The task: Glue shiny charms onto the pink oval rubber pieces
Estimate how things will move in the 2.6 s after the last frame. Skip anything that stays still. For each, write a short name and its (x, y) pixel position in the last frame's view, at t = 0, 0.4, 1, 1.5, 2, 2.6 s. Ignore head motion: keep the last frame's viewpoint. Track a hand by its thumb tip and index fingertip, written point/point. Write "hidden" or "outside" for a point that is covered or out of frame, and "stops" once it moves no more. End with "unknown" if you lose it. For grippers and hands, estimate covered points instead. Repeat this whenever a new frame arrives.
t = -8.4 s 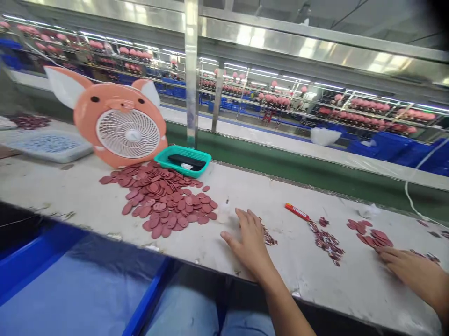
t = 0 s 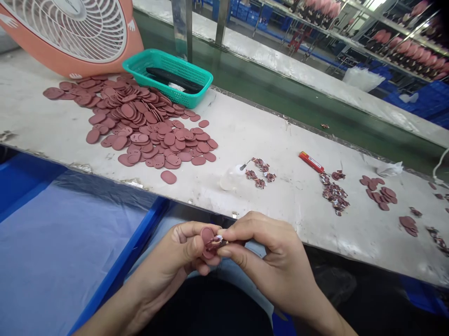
pink oval rubber piece: (208, 241) (206, 240) (204, 235) (202, 248) (200, 271) (199, 239)
small shiny charm: (219, 240) (216, 241) (213, 235) (210, 262) (208, 305) (205, 242)
left hand: (207, 235)/(220, 238) (206, 236)/(219, 238) (205, 233)/(215, 228) (204, 256)/(210, 239) (213, 290)/(212, 255) (195, 233)/(211, 246)
right hand: (219, 248)/(219, 242) (218, 248)/(217, 244) (215, 243)/(214, 238) (214, 268)/(213, 264) (216, 289)/(206, 287) (203, 257)/(202, 237)

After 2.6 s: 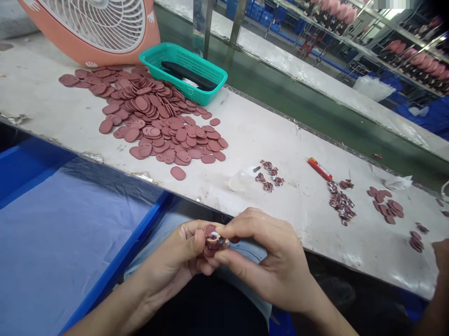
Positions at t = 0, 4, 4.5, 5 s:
pink oval rubber piece: (210, 238) hidden hidden (199, 247)
small shiny charm: (218, 241) hidden hidden (209, 242)

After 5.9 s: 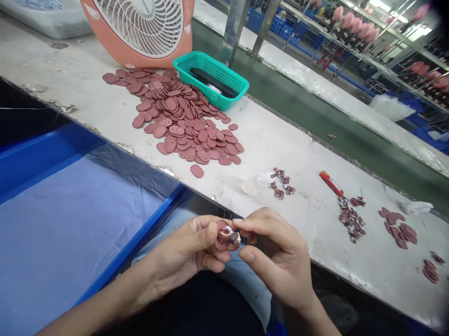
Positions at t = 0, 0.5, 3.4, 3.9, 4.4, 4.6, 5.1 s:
translucent glue bottle: (256, 184) (256, 184) (256, 184) (256, 184) (256, 184) (256, 184) (261, 214)
pink oval rubber piece: (197, 171) (197, 171) (197, 171) (197, 171) (197, 171) (202, 175) (224, 214)
left hand: (224, 226)/(232, 236) (222, 222)/(230, 233) (109, 144)/(102, 141) (106, 142)/(98, 140) (94, 153)/(48, 129) (192, 196)/(204, 178) (227, 214)/(222, 210)
right hand: (237, 251)/(235, 226) (231, 239)/(225, 237) unknown

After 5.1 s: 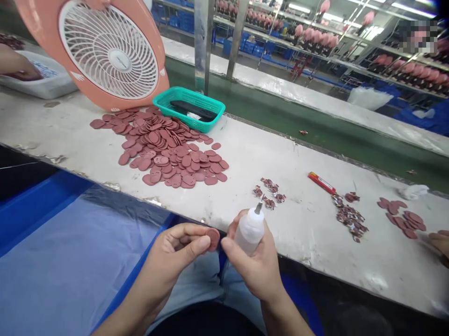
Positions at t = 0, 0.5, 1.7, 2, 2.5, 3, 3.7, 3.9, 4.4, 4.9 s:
translucent glue bottle: (249, 232) (251, 239) (299, 315) (294, 308) (296, 307) (299, 302) (274, 231) (270, 218) (242, 199) (242, 199)
pink oval rubber piece: (211, 239) (222, 257) (213, 260) (213, 260) (212, 259) (212, 259) (211, 252) (197, 242) (199, 237) (204, 246)
left hand: (212, 239)/(209, 235) (220, 256)/(225, 245) (213, 264)/(220, 248) (216, 262)/(221, 248) (214, 262)/(218, 244) (214, 261)/(218, 244) (215, 250)/(213, 239) (202, 237)/(199, 228) (199, 232)/(199, 222) (205, 240)/(210, 234)
right hand: (225, 236)/(236, 226) (239, 250)/(245, 229) (279, 299)/(253, 275) (298, 319)/(275, 273) (284, 323)/(272, 269) (288, 316)/(279, 267) unknown

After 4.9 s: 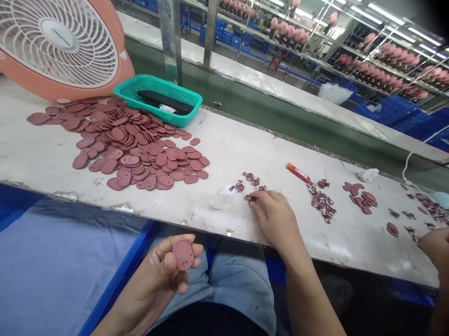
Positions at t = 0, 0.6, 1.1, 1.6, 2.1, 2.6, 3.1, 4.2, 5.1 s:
pink oval rubber piece: (183, 254) (200, 267) (201, 275) (202, 275) (199, 290) (203, 277) (200, 274) (187, 241) (40, 204)
small shiny charm: (250, 198) (224, 254) (212, 272) (211, 277) (209, 320) (211, 297) (207, 284) (193, 252) (55, 200)
left hand: (181, 249)/(190, 239) (198, 259)/(211, 257) (199, 263)/(211, 272) (201, 266)/(210, 279) (200, 299)/(210, 289) (205, 277)/(211, 277) (203, 266)/(211, 275) (171, 250)/(187, 237) (52, 197)/(50, 198)
right hand: (253, 200)/(248, 198) (224, 266)/(219, 252) (215, 282)/(205, 273) (218, 284)/(206, 278) (219, 310)/(205, 308) (222, 295)/(207, 293) (218, 286)/(205, 278) (199, 256)/(187, 250) unknown

